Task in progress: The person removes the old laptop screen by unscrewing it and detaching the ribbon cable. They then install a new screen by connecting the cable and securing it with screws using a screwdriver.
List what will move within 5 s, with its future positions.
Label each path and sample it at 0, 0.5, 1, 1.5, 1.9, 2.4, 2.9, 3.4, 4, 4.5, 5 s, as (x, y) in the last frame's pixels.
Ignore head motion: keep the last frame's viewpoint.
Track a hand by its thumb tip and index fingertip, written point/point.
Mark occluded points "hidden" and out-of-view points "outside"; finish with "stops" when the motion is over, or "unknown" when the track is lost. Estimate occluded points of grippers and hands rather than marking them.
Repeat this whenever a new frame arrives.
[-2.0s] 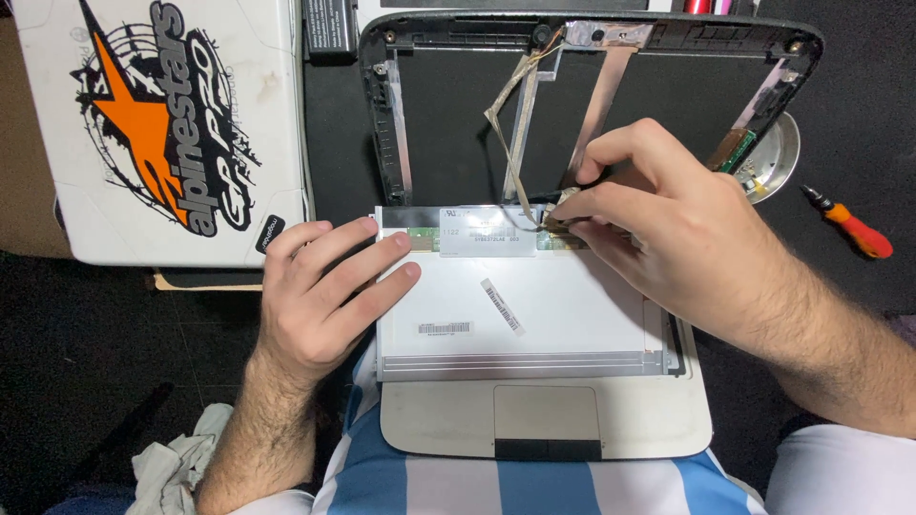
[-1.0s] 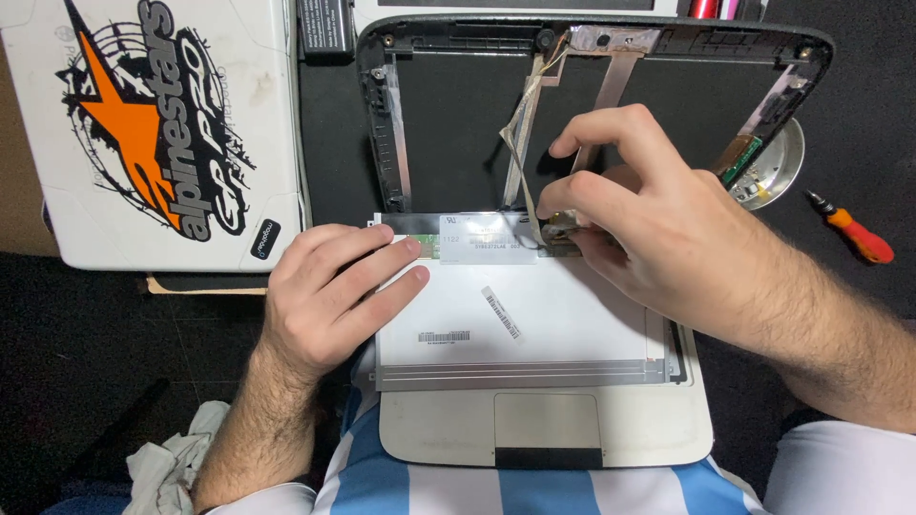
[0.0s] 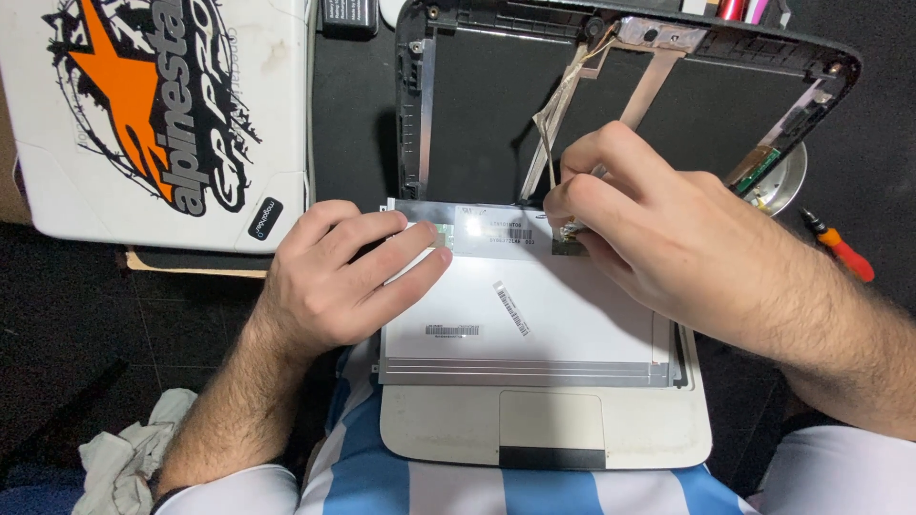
laptop LCD panel: (530, 295) (535, 295) (536, 299) (538, 303) (540, 304) (539, 302) (539, 303) (541, 305) (541, 305) (549, 306) (562, 335)
display ribbon cable: (548, 160) (552, 158) (552, 154) (551, 149) (550, 144) (552, 144) (550, 144) (546, 139) (549, 141) (557, 166) (528, 142)
left hand: (427, 250)/(442, 256) (443, 234)/(481, 232) (454, 238)/(482, 237) (454, 236)/(485, 239) (457, 243)/(498, 245) (464, 248)/(497, 245) (464, 247)/(498, 244) (465, 249)/(497, 244) (462, 250)/(492, 245) (456, 251)/(491, 248) (449, 261)/(477, 268)
right hand: (602, 233)/(568, 209) (606, 233)/(568, 210) (602, 231)/(568, 212) (592, 235)/(563, 217) (593, 232)/(556, 216) (595, 235)/(553, 212) (589, 235)/(552, 212) (595, 226)/(549, 212) (594, 228)/(545, 219) (608, 266)/(589, 232) (766, 397)/(602, 247)

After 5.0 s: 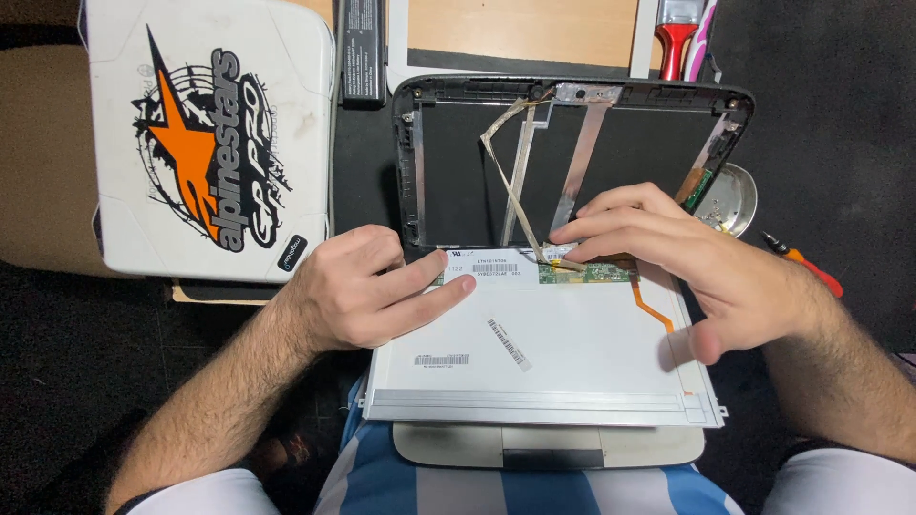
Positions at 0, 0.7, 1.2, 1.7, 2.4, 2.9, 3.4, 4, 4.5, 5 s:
laptop LCD panel: (538, 332) (559, 230) (581, 188) (591, 175) (596, 181) (575, 180) (571, 179) (567, 179) (563, 181) (560, 187)
white netbook with open black lid: (547, 436) (547, 436) (545, 308) (552, 302) (556, 306) (549, 305) (545, 307) stops
left hand: (444, 276)/(467, 280) (442, 270)/(403, 231) (394, 238)/(388, 187) (419, 256)/(406, 194) (425, 250)/(407, 198) (421, 249)/(401, 188) (418, 237)/(389, 142) (417, 180)/(400, 120) (419, 159)/(415, 128) (416, 158)/(415, 131)
right hand: (696, 364)/(570, 260) (601, 280)/(603, 248) (632, 251)/(659, 208) (634, 248)/(671, 190) (634, 249)/(668, 198) (650, 223)/(739, 139) (641, 197)/(739, 131) (669, 201)/(733, 144) (695, 196)/(729, 157) (695, 196)/(720, 164)

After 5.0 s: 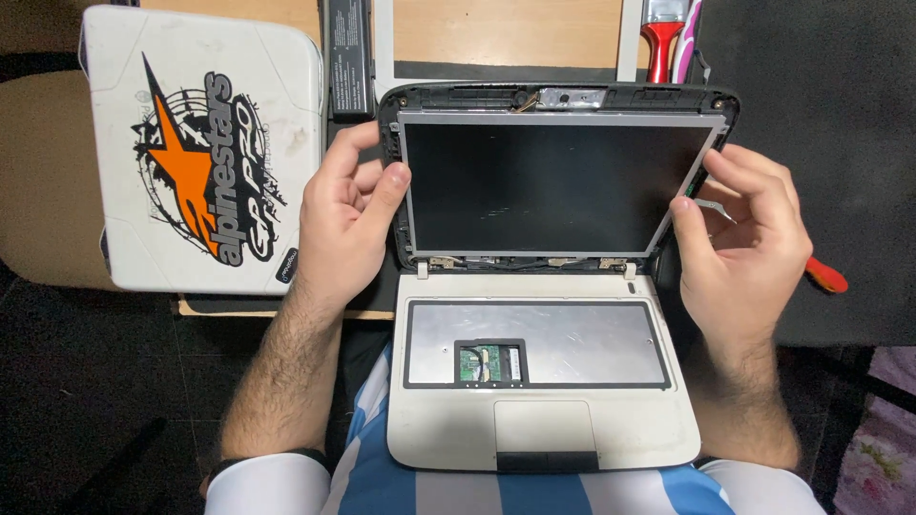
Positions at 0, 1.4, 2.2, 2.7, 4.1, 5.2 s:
laptop LCD panel: (547, 190) (557, 188) (556, 185) (529, 246) (516, 246) (524, 246)
white netbook with open black lid: (537, 303) (523, 307) (528, 308) (521, 365) (513, 342) (531, 338)
red and orange screwdriver: (820, 273) (820, 273) (820, 273) (820, 273) (837, 253) (794, 195)
left hand: (402, 168)/(400, 141) (403, 161)/(407, 116) (417, 255)/(393, 170) (398, 306)/(387, 223) (581, 294)/(621, 227) (615, 231)/(626, 214)
right hand: (685, 194)/(708, 161) (711, 142)/(736, 106) (665, 234)/(741, 112) (643, 294)/(690, 189) (823, 258)/(827, 245) (774, 190)/(833, 182)

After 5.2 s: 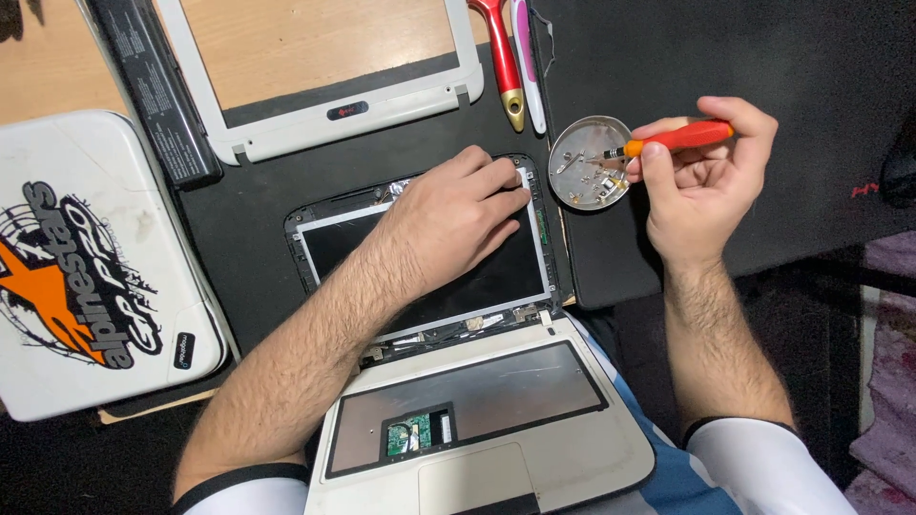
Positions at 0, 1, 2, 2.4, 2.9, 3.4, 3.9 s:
red and orange screwdriver: (667, 140) (576, 113) (635, 104) (640, 99) (649, 143) (593, 168) (592, 171)
tiny screw: hidden hidden hidden hidden (582, 180) (527, 191) (528, 190)
left hand: (514, 219)/(519, 199) (517, 199)/(509, 162) (527, 183)/(514, 181) (529, 186)/(512, 184) (533, 191)/(508, 195) (528, 191)/(519, 185) (527, 193)/(520, 181)
right hand: (654, 136)/(704, 115) (562, 120)/(590, 65) (608, 128)/(608, 105) (616, 111)/(620, 110) (660, 147)/(645, 120) (550, 178)/(594, 154) (550, 185)/(593, 151)

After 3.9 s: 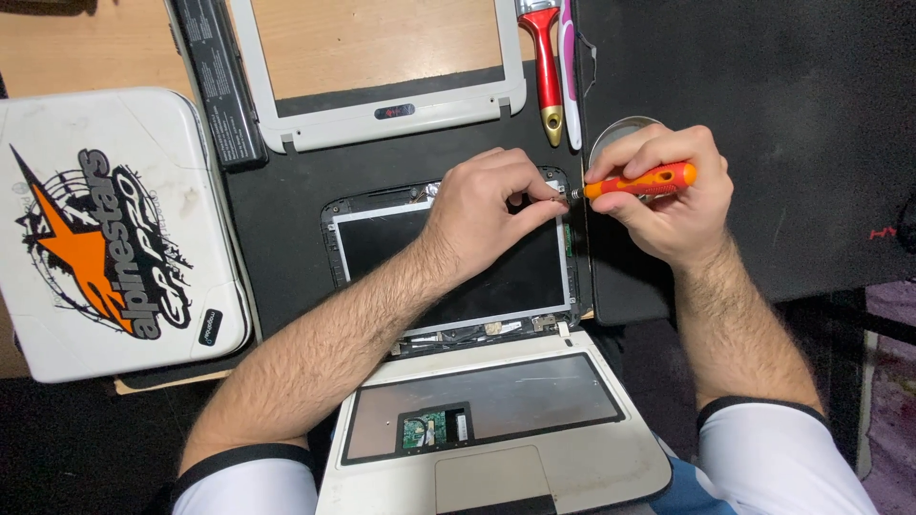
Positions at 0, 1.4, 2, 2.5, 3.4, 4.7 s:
red and orange screwdriver: (637, 183) (604, 180) (579, 186) (599, 182) hidden (709, 162)
left hand: (559, 204)/(553, 192) (544, 206)/(551, 197) (549, 209)/(555, 198) (542, 206)/(553, 201) (553, 208)/(541, 205) (446, 264)/(465, 252)
right hand: (588, 196)/(631, 167) (580, 180)/(582, 157) (578, 175)/(635, 181) (599, 190)/(639, 167) (579, 192)/(592, 194) (679, 162)/(729, 132)

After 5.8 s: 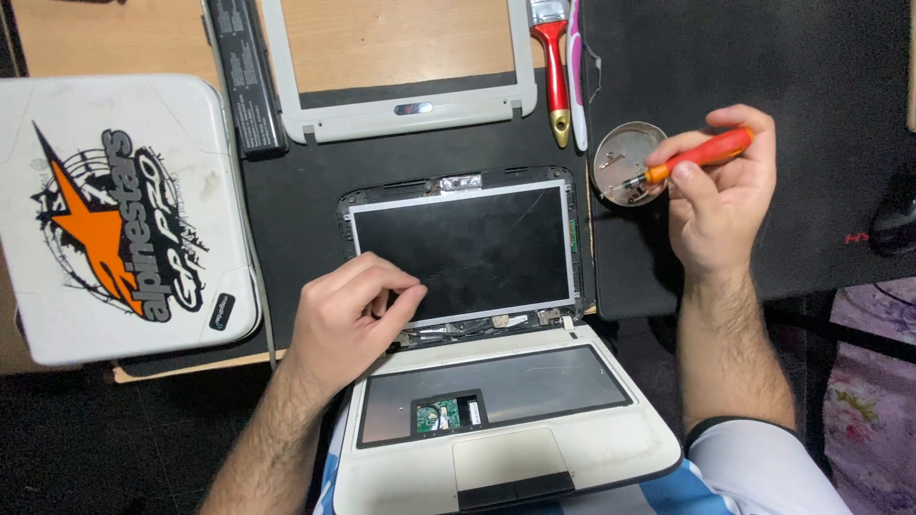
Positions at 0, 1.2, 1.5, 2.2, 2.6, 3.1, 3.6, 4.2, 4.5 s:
red and orange screwdriver: (693, 159) (505, 223) (503, 222) (507, 211) (509, 221) (510, 234) (517, 224) (411, 279) (376, 288)
tiny screw: hidden (454, 266) (454, 265) (459, 257) (456, 257) (457, 258) (456, 255) (375, 320) (347, 333)
left hand: (419, 285)/(412, 295) (457, 261)/(452, 255) (455, 259)/(456, 245) (453, 259)/(452, 252) (463, 262)/(452, 260) (457, 261)/(450, 259) (457, 260)/(455, 249) (326, 309)/(330, 305) (336, 343)/(345, 344)
right hand: (675, 162)/(715, 128) (500, 235)/(511, 206) (497, 233)/(509, 205) (498, 220)/(511, 191) (497, 229)/(516, 199) (490, 242)/(510, 213) (498, 233)/(517, 202) (408, 295)/(401, 251) (374, 306)/(367, 271)

